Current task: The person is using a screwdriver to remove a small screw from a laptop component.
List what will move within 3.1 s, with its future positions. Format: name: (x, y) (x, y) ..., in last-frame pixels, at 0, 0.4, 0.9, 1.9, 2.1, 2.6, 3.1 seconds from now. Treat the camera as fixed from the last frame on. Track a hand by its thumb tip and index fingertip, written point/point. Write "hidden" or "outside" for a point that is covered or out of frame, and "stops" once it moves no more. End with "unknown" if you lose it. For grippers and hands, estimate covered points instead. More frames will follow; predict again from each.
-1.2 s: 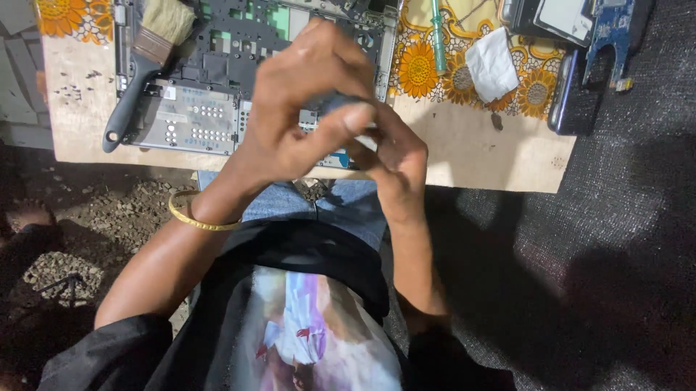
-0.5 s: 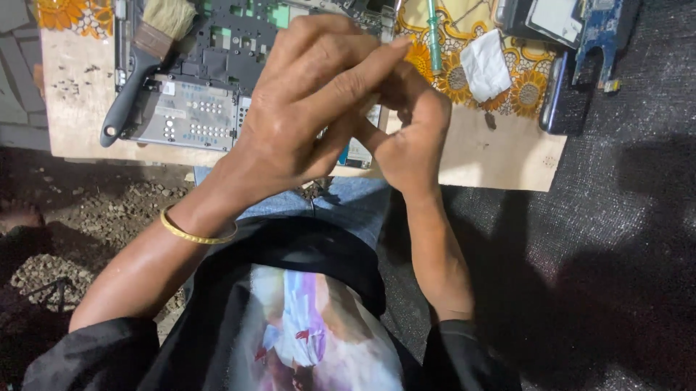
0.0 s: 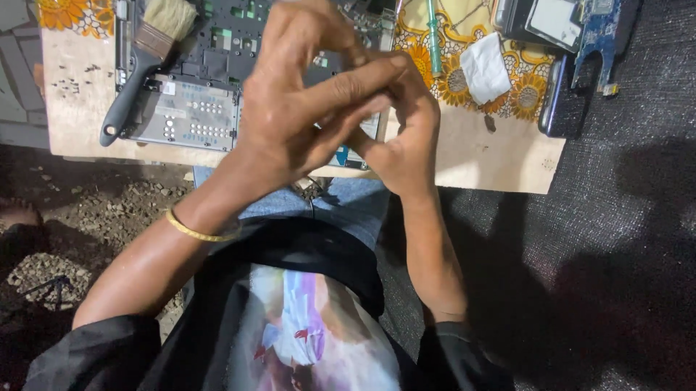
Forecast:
left hand: (379, 102)/(399, 61) (370, 98)/(402, 57) (376, 100)/(399, 61) (394, 98)/(403, 66) (373, 111)/(407, 59) (392, 107)/(403, 52) (351, 98)/(394, 70)
right hand: (343, 116)/(367, 67) (346, 112)/(360, 85) (348, 87)/(356, 75) (377, 77)/(366, 86) (356, 104)/(362, 86) (361, 95)/(370, 92) (341, 110)/(356, 91)

